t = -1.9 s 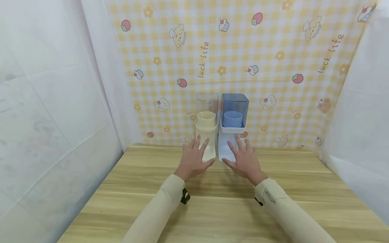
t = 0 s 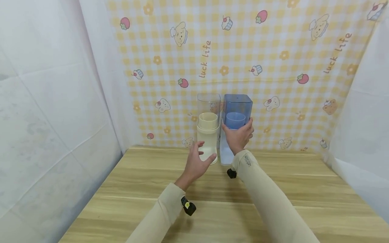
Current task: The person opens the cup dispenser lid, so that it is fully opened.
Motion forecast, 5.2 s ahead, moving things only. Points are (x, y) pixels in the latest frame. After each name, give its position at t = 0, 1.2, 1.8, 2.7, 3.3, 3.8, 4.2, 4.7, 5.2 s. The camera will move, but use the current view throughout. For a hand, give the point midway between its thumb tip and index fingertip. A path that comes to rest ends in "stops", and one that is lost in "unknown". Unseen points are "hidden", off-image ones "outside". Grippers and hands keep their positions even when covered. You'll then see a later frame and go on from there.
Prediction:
translucent blue dispenser lid: (238, 111) (239, 114) (241, 118) (242, 128) (242, 137) (236, 147) (230, 154) (228, 157) (229, 157)
pale blue cup dispenser base: (232, 139) (233, 142) (235, 148) (236, 162) (234, 172) (230, 184) (226, 193) stops
left hand: (208, 148) (205, 150) (207, 151) (206, 159) (205, 163) (203, 168) (203, 172) (206, 176) (209, 178)
right hand: (235, 120) (238, 123) (241, 129) (246, 141) (249, 152) (248, 163) (242, 167) (240, 166) (244, 165)

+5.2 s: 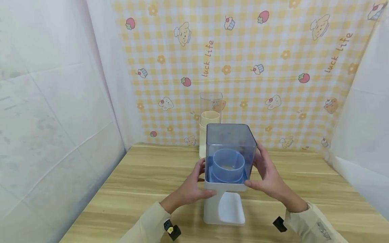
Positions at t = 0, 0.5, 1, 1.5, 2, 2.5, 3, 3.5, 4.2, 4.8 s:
translucent blue dispenser lid: (230, 153) (230, 153) (230, 152) (230, 152) (230, 153) (230, 153) (230, 154) (230, 153) (237, 149) (248, 138)
right hand: (245, 160) (240, 155) (240, 153) (239, 153) (239, 153) (240, 152) (241, 151) (240, 150) (248, 145) (261, 137)

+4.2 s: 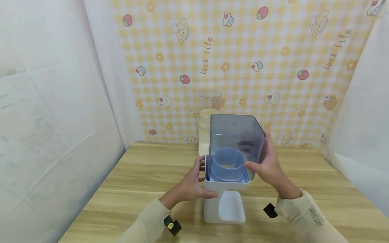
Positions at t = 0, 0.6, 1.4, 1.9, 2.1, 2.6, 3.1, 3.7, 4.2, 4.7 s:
translucent blue dispenser lid: (236, 146) (248, 135) (271, 144) (284, 152) (290, 154) (290, 159) (285, 164) (286, 166) (281, 170) (272, 174)
pale blue cup dispenser base: (226, 188) (225, 187) (225, 186) (225, 187) (225, 187) (225, 184) (224, 184) (221, 178) (219, 173) (219, 169)
left hand: (211, 175) (212, 175) (211, 174) (211, 174) (211, 173) (209, 172) (207, 171) (203, 170) (202, 163) (210, 157)
right hand: (247, 143) (260, 135) (282, 142) (298, 150) (304, 153) (305, 157) (298, 163) (299, 165) (293, 171) (284, 175)

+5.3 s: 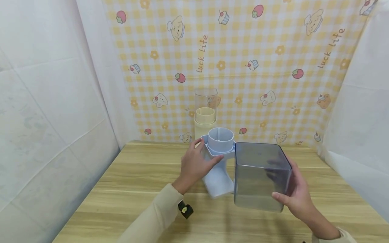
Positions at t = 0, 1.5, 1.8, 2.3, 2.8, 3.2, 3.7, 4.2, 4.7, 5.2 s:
translucent blue dispenser lid: (261, 175) (255, 180) (252, 181) (249, 183) (248, 181) (248, 182) (248, 180) (247, 176) (246, 172) (242, 167)
pale blue cup dispenser base: (218, 162) (228, 148) (230, 145) (231, 142) (232, 140) (233, 138) (233, 135) (233, 134) stops
left hand: (212, 148) (220, 133) (222, 132) (224, 129) (225, 126) (226, 124) (226, 123) (227, 124) (219, 133) (217, 150)
right hand: (274, 175) (267, 177) (263, 178) (261, 178) (260, 179) (260, 179) (260, 177) (259, 173) (257, 169) (254, 162)

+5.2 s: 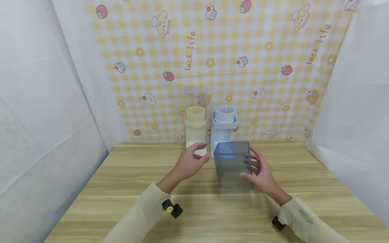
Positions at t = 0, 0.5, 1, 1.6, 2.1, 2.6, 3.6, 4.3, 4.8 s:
translucent blue dispenser lid: (233, 167) (227, 160) (225, 159) (224, 157) (226, 158) (225, 158) (218, 162) stops
left hand: (207, 150) (202, 154) (199, 157) (198, 161) (200, 162) (197, 163) (189, 155) (184, 151) (184, 152)
right hand: (245, 160) (237, 155) (233, 153) (234, 151) (233, 153) (234, 153) (242, 137) (224, 121) (211, 113)

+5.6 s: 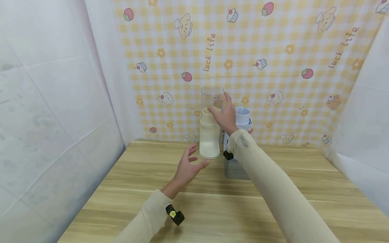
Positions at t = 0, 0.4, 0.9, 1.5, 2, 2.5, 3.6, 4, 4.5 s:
cream cup dispenser with clear lid: (210, 123) (210, 123) (210, 122) (210, 123) (208, 124) (206, 127) (206, 141) (207, 147) (210, 156)
left hand: (200, 152) (199, 154) (199, 154) (198, 154) (195, 154) (193, 155) (185, 158) stops
right hand: (215, 99) (212, 96) (211, 98) (209, 98) (209, 99) (209, 102) (211, 115) (214, 121) (219, 129)

